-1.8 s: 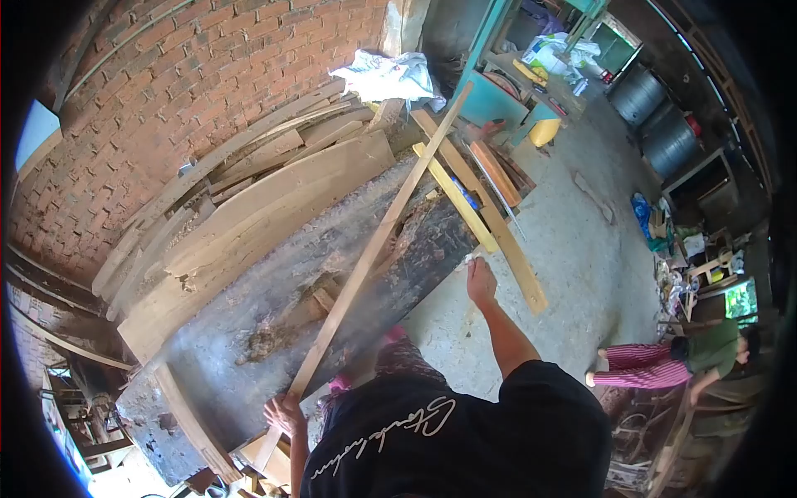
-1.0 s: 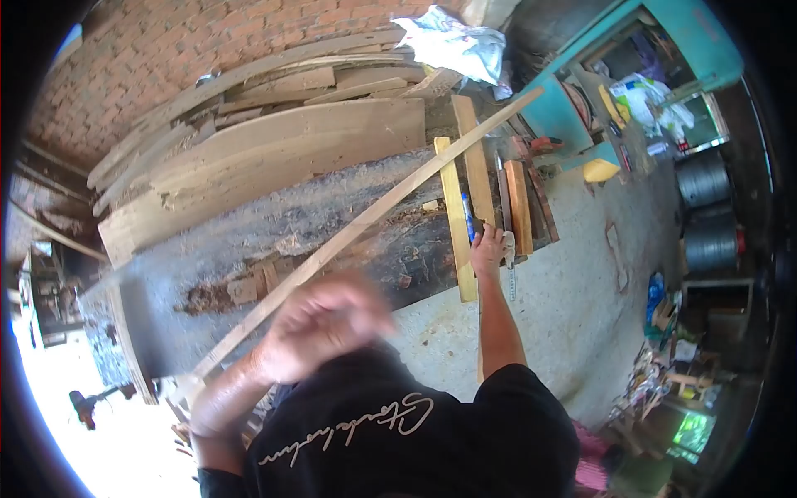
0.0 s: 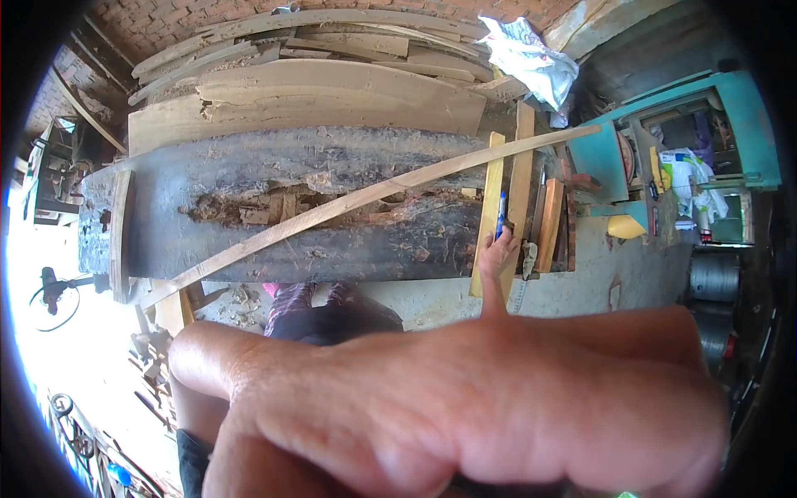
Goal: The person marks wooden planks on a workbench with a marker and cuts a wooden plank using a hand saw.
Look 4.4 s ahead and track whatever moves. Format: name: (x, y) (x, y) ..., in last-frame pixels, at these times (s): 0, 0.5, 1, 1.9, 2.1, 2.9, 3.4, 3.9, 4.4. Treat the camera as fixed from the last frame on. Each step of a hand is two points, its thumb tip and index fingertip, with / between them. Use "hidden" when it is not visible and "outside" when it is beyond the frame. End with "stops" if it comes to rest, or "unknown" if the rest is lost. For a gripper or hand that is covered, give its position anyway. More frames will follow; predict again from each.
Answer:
short yellow wooden plank: (489, 212) (490, 216) (502, 243) (288, 273) (238, 275) (209, 275) (228, 259) (265, 270) (261, 248)
left hand: outside (269, 216)/(322, 235) (216, 273)/(227, 274) (216, 294)/(238, 281) (180, 275)/(206, 263) (150, 279)/(156, 271) (127, 268)/(139, 243) (166, 241)/(192, 224) (189, 205)/(208, 197)
right hand: (490, 234)/(505, 227) (472, 261)/(496, 245) (484, 277)/(510, 267) (331, 348)/(304, 340) (278, 343)/(267, 339) (274, 304)/(260, 276) (309, 294)/(308, 267) (330, 330)/(345, 307) (340, 294)/(353, 270)

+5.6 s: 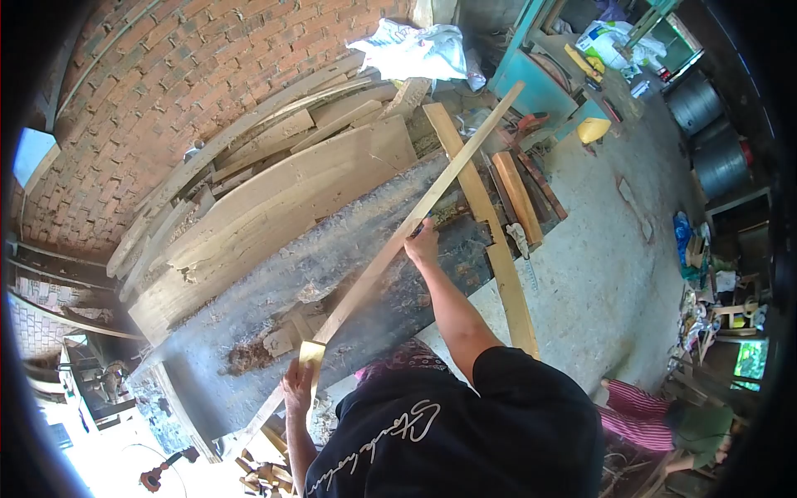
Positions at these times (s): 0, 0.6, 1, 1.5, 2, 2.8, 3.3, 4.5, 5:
short yellow wooden plank: (309, 371) (319, 384) (329, 374) (336, 379) (340, 377) (310, 429) (250, 421) (207, 367) (205, 366)
blue marker: (417, 230) (489, 258) (486, 245) (495, 209) (499, 212) (499, 212) hidden hidden hidden
hand saw with cloth-wrapped handle: (506, 210) (506, 210) (506, 210) (506, 210) (503, 201) (499, 195) (405, 238) (225, 305) (229, 312)
left hand: (309, 364)/(306, 365) (317, 381)/(315, 382) (329, 374)/(323, 371) (335, 375)/(329, 381) (338, 372)/(332, 378) (330, 379)/(324, 377) (255, 371)/(251, 371) (209, 321)/(205, 323) (209, 316)/(204, 322)
right hand: (410, 235)/(426, 223) (480, 268)/(484, 251) (483, 261)/(479, 257) (498, 223)/(495, 209) (512, 239)/(522, 234) (508, 234)/(513, 224) (420, 272)/(421, 264) (236, 324)/(237, 318) (236, 328)/(236, 322)

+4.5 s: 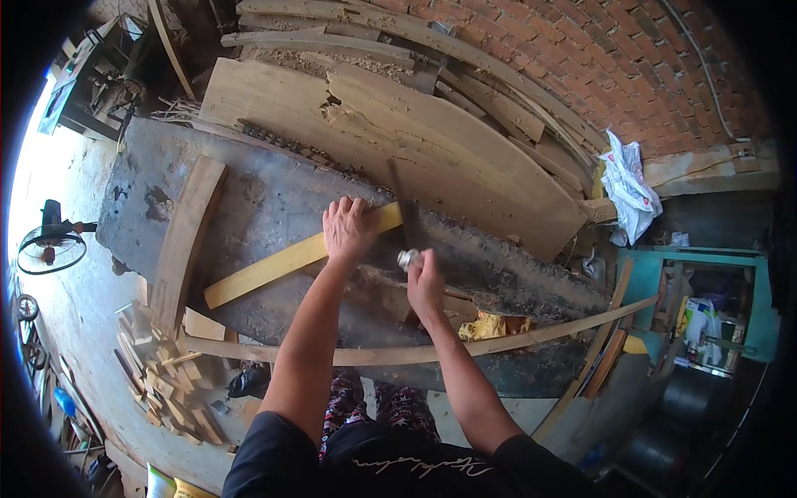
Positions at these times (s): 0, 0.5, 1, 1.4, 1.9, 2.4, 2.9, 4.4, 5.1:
short yellow wooden plank: (303, 253) (305, 251) (305, 251) (305, 251) (309, 244) (312, 251) (317, 248) stops
hand saw with cloth-wrapped handle: (402, 218) (404, 216) (414, 194) (409, 192) (410, 190) (425, 197) (421, 176) (425, 155) (429, 154)
right hand: (412, 260)/(420, 256) (410, 267)/(419, 263) (415, 249)/(423, 245) (412, 254)/(420, 251) (419, 239)/(425, 238) (438, 252)/(444, 248) (432, 238)/(436, 235) (433, 220)/(435, 219) (435, 225)/(440, 220)

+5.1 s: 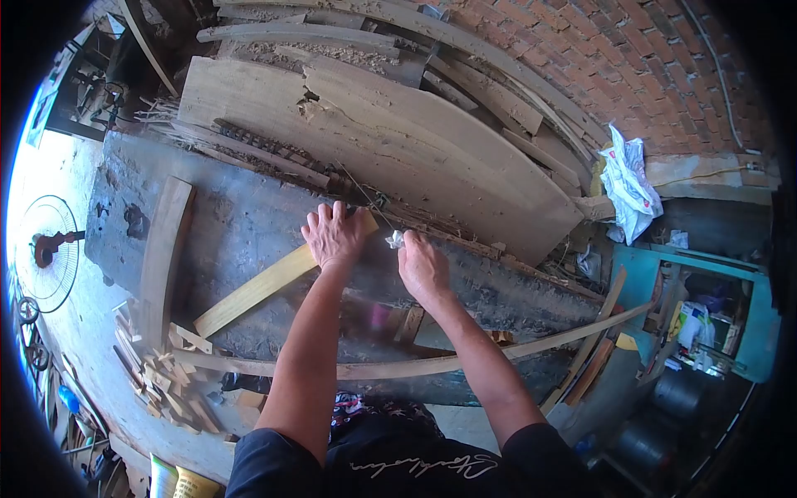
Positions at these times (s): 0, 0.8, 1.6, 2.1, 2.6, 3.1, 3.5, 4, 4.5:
short yellow wooden plank: (285, 270) (288, 270) (291, 270) (294, 267) (295, 266) (297, 267) (286, 271) (341, 240) (357, 220)
hand saw with cloth-wrapped handle: (374, 207) (374, 214) (377, 216) (365, 199) (380, 207) (395, 207) (437, 264) (503, 380) (563, 407)
left hand: (359, 210)/(342, 213) (362, 213)/(356, 208) (366, 212)/(357, 208) (365, 213)/(356, 211) (365, 210)/(356, 209) (367, 213)/(363, 207) (370, 207)/(368, 204) (366, 201)/(362, 189) (356, 194)/(344, 190)
right hand: (405, 248)/(411, 242) (395, 260)/(401, 256) (406, 258)/(409, 254) (396, 240)/(397, 240) (410, 251)/(412, 245) (414, 251)/(415, 249) (454, 327)/(454, 320) (490, 401)/(499, 394) (548, 418)/(557, 418)

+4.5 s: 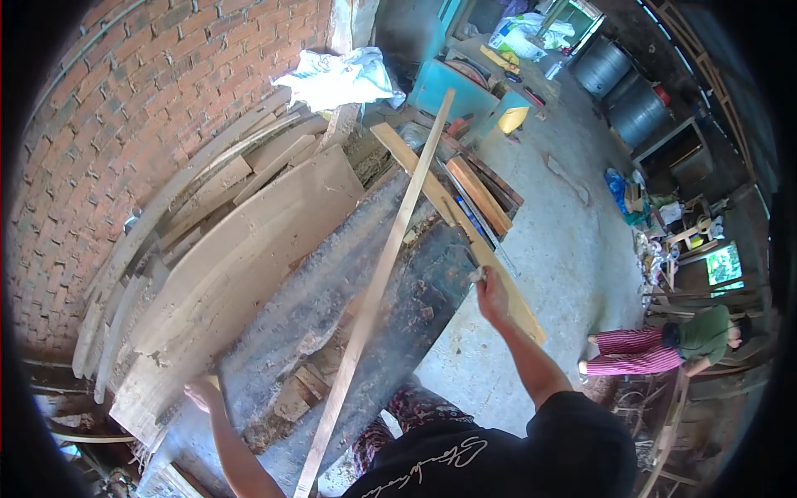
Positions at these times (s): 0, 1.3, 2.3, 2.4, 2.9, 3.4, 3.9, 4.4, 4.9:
short yellow wooden plank: (213, 385) (235, 442) (263, 483) (278, 487) outside outside (287, 487) (296, 493) (298, 490)
blue marker: (468, 214) (479, 196) (303, 387) (299, 397) (280, 440) (284, 438) (288, 433) (295, 430) (301, 421)
long thin wooden strip: (380, 280) (380, 280) (380, 280) (380, 280) (380, 280) (380, 280) (331, 435) (335, 424) (338, 418)
left hand: (192, 379)/(191, 383) (230, 379)/(204, 370) outside outside outside outside outside outside outside
right hand: (479, 281)/(484, 270) (478, 193)/(481, 192) (291, 401)/(281, 387) (289, 412)/(282, 401) (282, 452)/(286, 447) (291, 450)/(285, 440) (297, 445)/(290, 437) (305, 440)/(295, 432) (308, 434)/(305, 425)

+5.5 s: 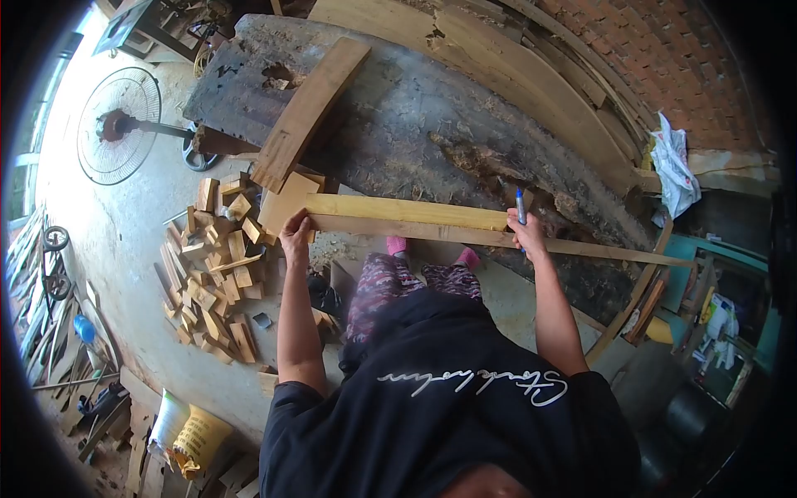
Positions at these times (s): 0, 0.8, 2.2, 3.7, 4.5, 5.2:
short yellow wooden plank: (408, 210) (410, 211) (514, 217) (635, 311) stops
blue marker: (521, 209) (521, 212) (582, 291) (614, 354) hidden hidden
long thin wooden strip: (492, 238) (492, 239) (550, 222) stops
left hand: (307, 218)/(305, 209) (303, 214)/(308, 210) (433, 140)/(431, 137) (534, 237)/(529, 238) (501, 261)/(494, 252) (511, 263)/(505, 257)
right hand: (509, 219)/(509, 213) (508, 220)/(511, 212) (582, 281)/(577, 284) (611, 349)/(607, 349) (644, 328)/(650, 328) (635, 319)/(637, 324)

